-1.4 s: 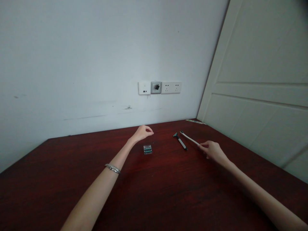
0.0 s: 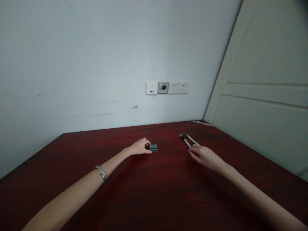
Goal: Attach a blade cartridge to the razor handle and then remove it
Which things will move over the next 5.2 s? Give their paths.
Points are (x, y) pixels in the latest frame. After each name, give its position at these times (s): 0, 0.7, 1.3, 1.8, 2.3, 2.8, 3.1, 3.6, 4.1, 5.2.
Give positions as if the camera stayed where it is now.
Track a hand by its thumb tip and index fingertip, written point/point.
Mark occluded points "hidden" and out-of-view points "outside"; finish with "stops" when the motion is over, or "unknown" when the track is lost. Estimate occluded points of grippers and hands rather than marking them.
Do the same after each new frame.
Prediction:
blade cartridge pack: (154, 148) (173, 151) (202, 136) (201, 138) (198, 137) (196, 139) stops
left hand: (152, 153)/(151, 146) (171, 159)/(171, 148) (166, 135)/(166, 137) (163, 134)/(164, 137) (162, 134)/(163, 137) (160, 134)/(161, 136) (145, 135)/(147, 136) (128, 143)/(129, 140) stops
right hand: (191, 153)/(189, 154) (176, 159)/(173, 147) (202, 141)/(200, 134) (204, 142)/(198, 136) (202, 142)/(194, 135) (175, 129)/(173, 128) (155, 138)/(153, 136) (149, 148)/(148, 143) (151, 146)/(150, 142) (159, 139)/(158, 136)

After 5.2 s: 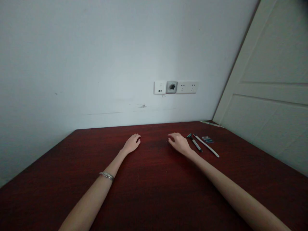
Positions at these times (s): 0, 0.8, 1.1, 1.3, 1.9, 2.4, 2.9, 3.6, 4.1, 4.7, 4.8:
black and silver razor: (195, 142) (195, 142) (195, 142) (195, 143) (177, 139) (161, 141) (152, 143) (141, 150) (139, 154) (139, 158) (139, 159)
right hand: (170, 138)/(168, 136) (194, 141)/(200, 147) (194, 144)/(201, 149) (195, 145)/(200, 149) (177, 142)/(181, 149) (161, 144)/(165, 149) (153, 147)/(156, 148) (157, 151)/(162, 155) (193, 138)/(194, 141) (196, 139)/(197, 141) (198, 138)/(200, 141)

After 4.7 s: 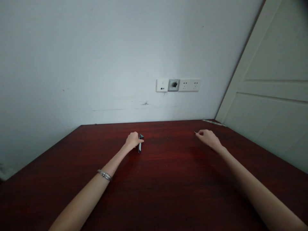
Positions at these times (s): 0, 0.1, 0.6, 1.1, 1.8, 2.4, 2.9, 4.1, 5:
white toothbrush: (197, 134) (197, 134) (208, 143) (203, 141) (171, 144) (162, 145) (158, 147) (153, 147) (153, 147)
blade cartridge pack: (209, 135) (209, 135) (209, 135) (209, 135) (209, 135) (209, 135) (209, 135) (189, 132) (163, 137)
black and silver razor: (140, 144) (140, 144) (143, 142) (143, 142) (143, 142) (143, 142) (143, 142) (143, 142) (139, 135)
left hand: (143, 141)/(138, 144) (143, 141)/(138, 144) (132, 133)/(132, 137) (136, 131)/(136, 135) (164, 138)/(163, 141) (162, 137)/(161, 142) (158, 140)/(157, 145) (155, 135)/(153, 140) (141, 137)/(136, 140)
right hand: (196, 134)/(197, 136) (198, 133)/(200, 136) (203, 141)/(204, 139) (201, 140)/(201, 141) (168, 143)/(166, 143) (171, 137)/(169, 136) (208, 133)/(215, 131) (188, 133)/(191, 131) (160, 140)/(165, 136)

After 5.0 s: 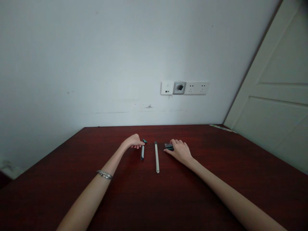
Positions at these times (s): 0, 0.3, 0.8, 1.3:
black and silver razor: (143, 150) (143, 147) (146, 146) (149, 147)
right hand: (165, 150)/(171, 145) (167, 152)/(169, 141) (172, 150)/(169, 143) (171, 152)/(168, 144)

